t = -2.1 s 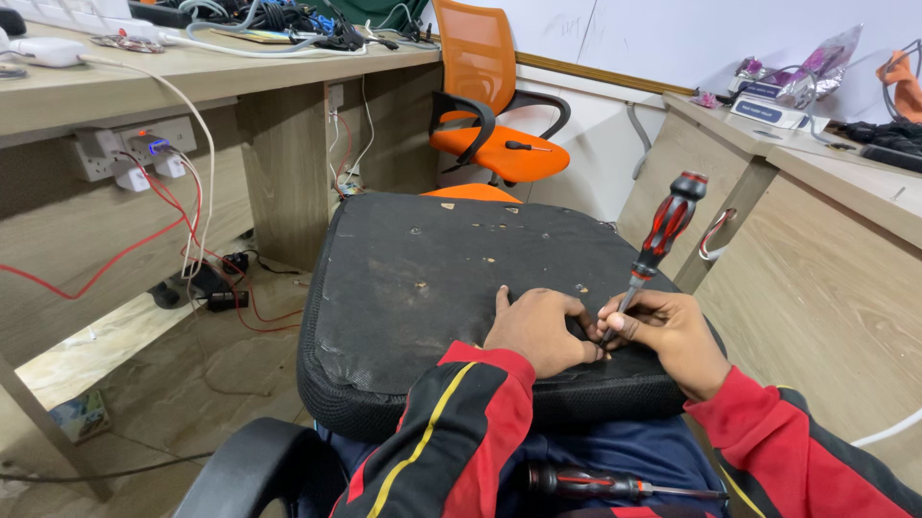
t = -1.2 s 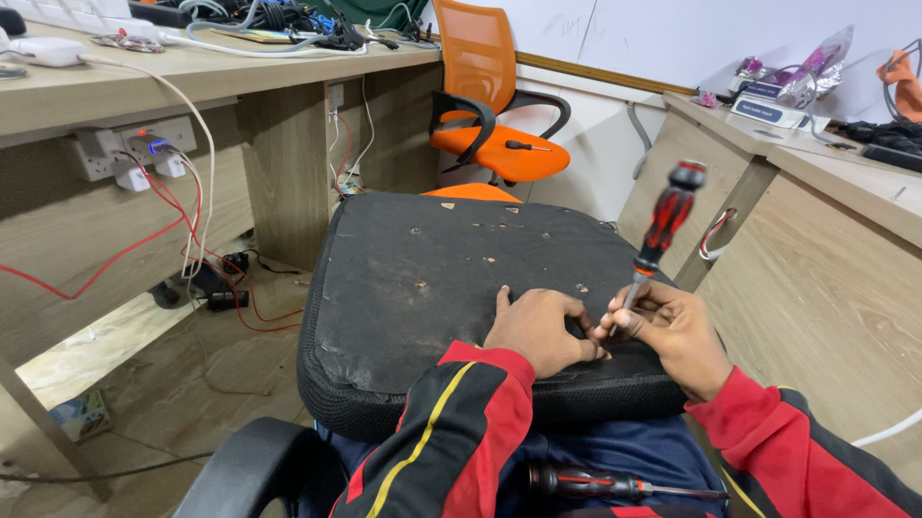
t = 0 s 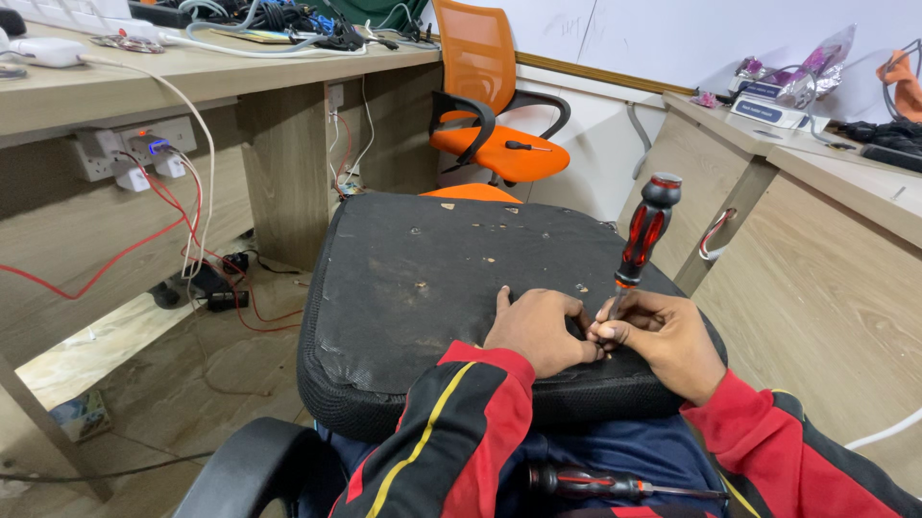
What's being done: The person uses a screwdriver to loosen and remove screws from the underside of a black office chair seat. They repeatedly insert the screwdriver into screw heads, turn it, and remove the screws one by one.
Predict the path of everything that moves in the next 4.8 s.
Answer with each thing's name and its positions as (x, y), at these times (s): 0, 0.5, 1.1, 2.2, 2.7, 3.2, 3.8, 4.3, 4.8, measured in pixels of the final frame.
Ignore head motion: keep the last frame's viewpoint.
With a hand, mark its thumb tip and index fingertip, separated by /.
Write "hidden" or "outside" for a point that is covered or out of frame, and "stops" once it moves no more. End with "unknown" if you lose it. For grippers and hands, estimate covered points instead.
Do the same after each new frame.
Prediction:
red and black screwdriver: (635, 256) (635, 255) (647, 250) (672, 250) (644, 252) (642, 255) (641, 253) (631, 257) (640, 257)
right hand: (608, 327)/(603, 319) (607, 323)/(604, 316) (612, 318)/(608, 315) (628, 305)/(621, 298) (611, 319)/(605, 316) (610, 324)/(607, 318) (613, 311)/(608, 310) (619, 324)/(605, 313) (615, 325)/(613, 310)

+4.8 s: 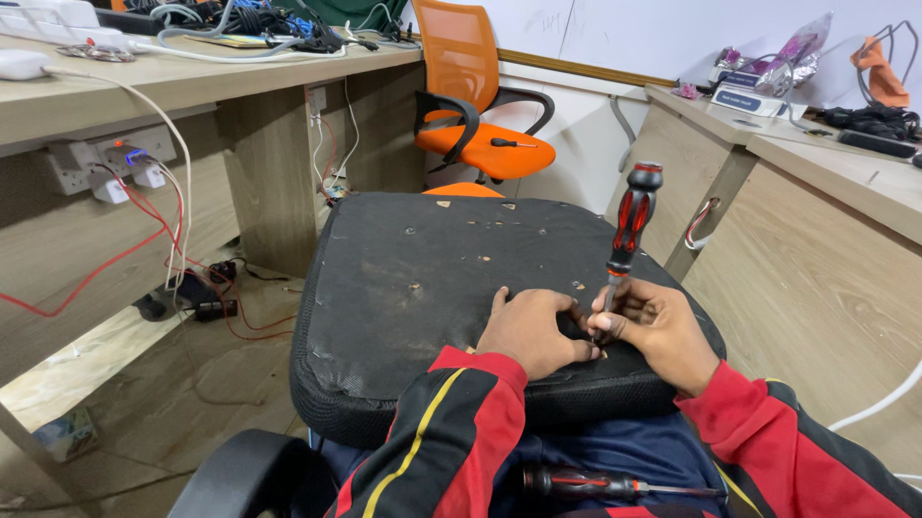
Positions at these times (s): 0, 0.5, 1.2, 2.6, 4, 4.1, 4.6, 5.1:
red and black screwdriver: (622, 250) (617, 252) (662, 264) (639, 265) (620, 261) (619, 261) (626, 259) (627, 257)
left hand: (598, 355)/(577, 334) (603, 357)/(582, 324) (624, 361)/(603, 333) (607, 362)/(589, 341) (604, 356)/(584, 334) (603, 356)/(583, 334) (602, 357)/(583, 332) (602, 356)/(580, 326)
right hand: (601, 320)/(598, 304) (607, 319)/(601, 305) (628, 334)/(616, 315) (617, 321)/(608, 313) (602, 329)/(598, 316) (601, 328)/(599, 314) (596, 327)/(602, 314) (606, 318)/(599, 307)

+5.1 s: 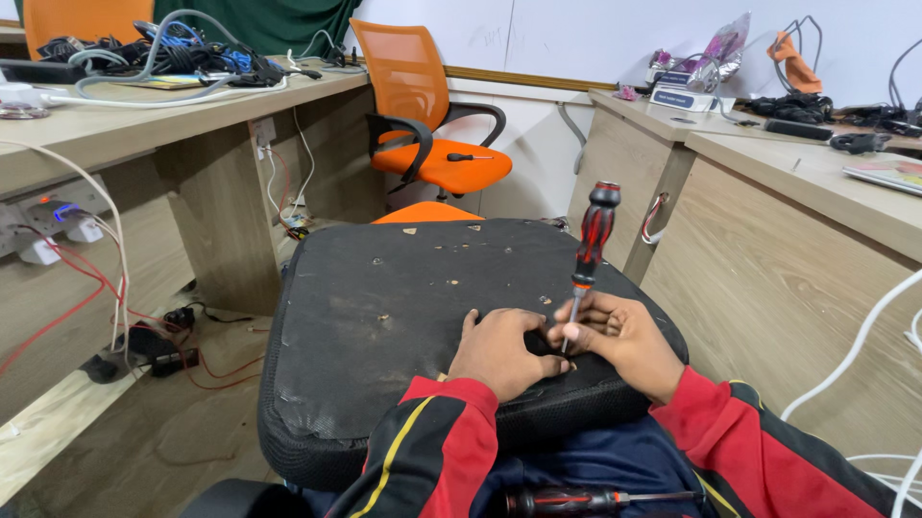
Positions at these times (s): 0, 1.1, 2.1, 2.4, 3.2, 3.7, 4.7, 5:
red and black screwdriver: (585, 266) (583, 267) (593, 264) (581, 263) (560, 266) (577, 265) (596, 261) (597, 261)

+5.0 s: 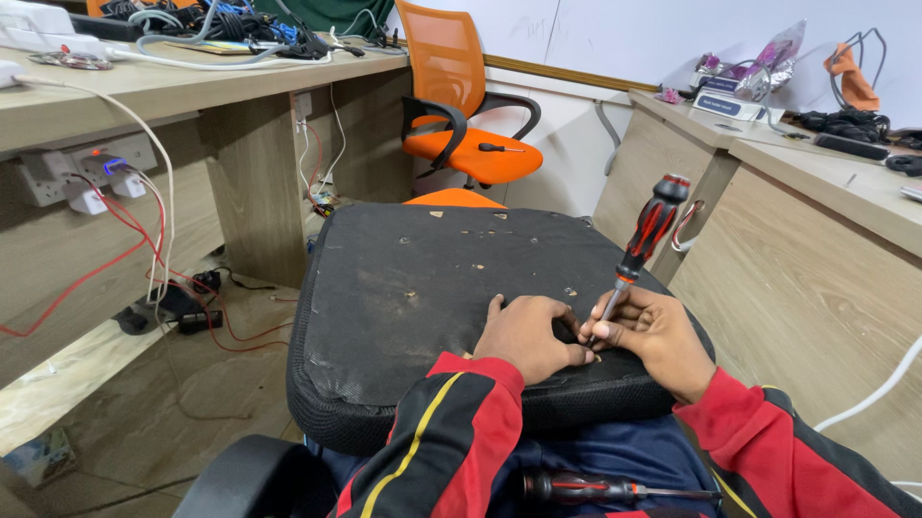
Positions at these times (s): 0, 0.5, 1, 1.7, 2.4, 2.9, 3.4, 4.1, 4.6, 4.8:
left hand: (591, 361)/(574, 342) (593, 359)/(573, 339) (595, 359)/(573, 342) (593, 358)/(573, 341) (593, 358)/(573, 342) (593, 361)/(577, 347) (591, 367)/(575, 355) (593, 362)/(574, 347) (596, 347)/(579, 333) (598, 341)/(585, 332)

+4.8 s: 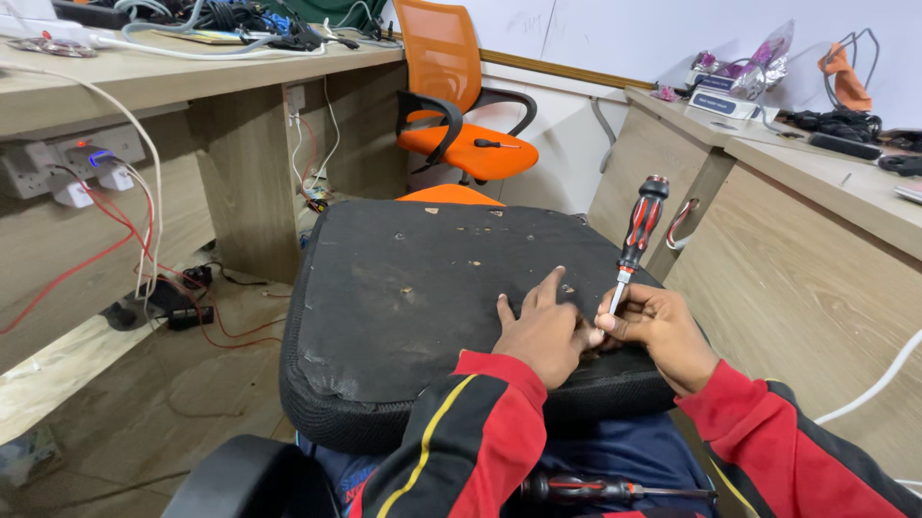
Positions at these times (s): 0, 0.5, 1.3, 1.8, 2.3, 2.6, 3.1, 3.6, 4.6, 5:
red and black screwdriver: (630, 258) (636, 284) (602, 303) (616, 297) (640, 287) (644, 290) (656, 308) (678, 299) (663, 302) (664, 288)
left hand: (595, 340)/(581, 330) (560, 292)/(551, 298) (557, 289)/(547, 292) (553, 291)/(545, 297) (555, 300)/(549, 302) (554, 297)/(550, 299) (570, 330)/(563, 310) (562, 328)/(586, 320) (573, 348)/(584, 336) (574, 347)/(583, 337)
right hand: (602, 320)/(602, 311) (588, 349)/(594, 337) (596, 320)/(593, 300) (601, 302)/(604, 286) (625, 295)/(630, 271) (626, 303)/(631, 276) (635, 314)/(644, 285) (716, 249)/(701, 261) (663, 255)/(677, 282) (674, 231)/(686, 261)

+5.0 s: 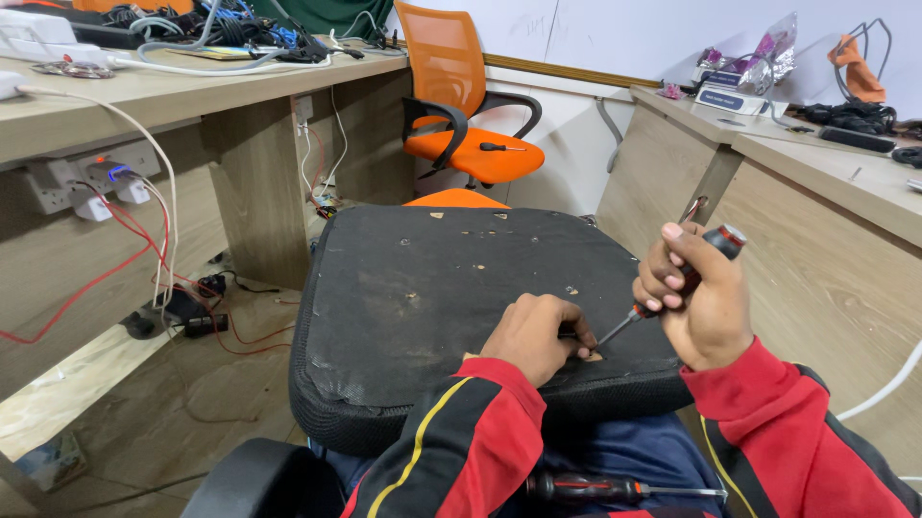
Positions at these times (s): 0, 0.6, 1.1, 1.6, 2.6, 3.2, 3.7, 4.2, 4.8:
red and black screwdriver: (666, 288) (654, 274) (596, 260) (510, 281) (611, 272) (566, 275) (657, 314) (608, 270) (581, 296)
left hand: (578, 348)/(588, 338) (582, 348)/(591, 336) (566, 335)/(576, 332) (510, 281)/(497, 277) (594, 352)/(581, 341) (581, 355)/(569, 341) (594, 363)/(587, 348) (595, 357)/(580, 343) (558, 342)/(552, 334)
right hand: (675, 230)/(688, 260) (663, 211)/(672, 237) (570, 198)/(592, 219) (455, 265)/(479, 268) (593, 209)/(613, 232) (520, 238)/(544, 258) (650, 265)/(668, 295) (589, 212)/(594, 223) (535, 257)/(554, 285)

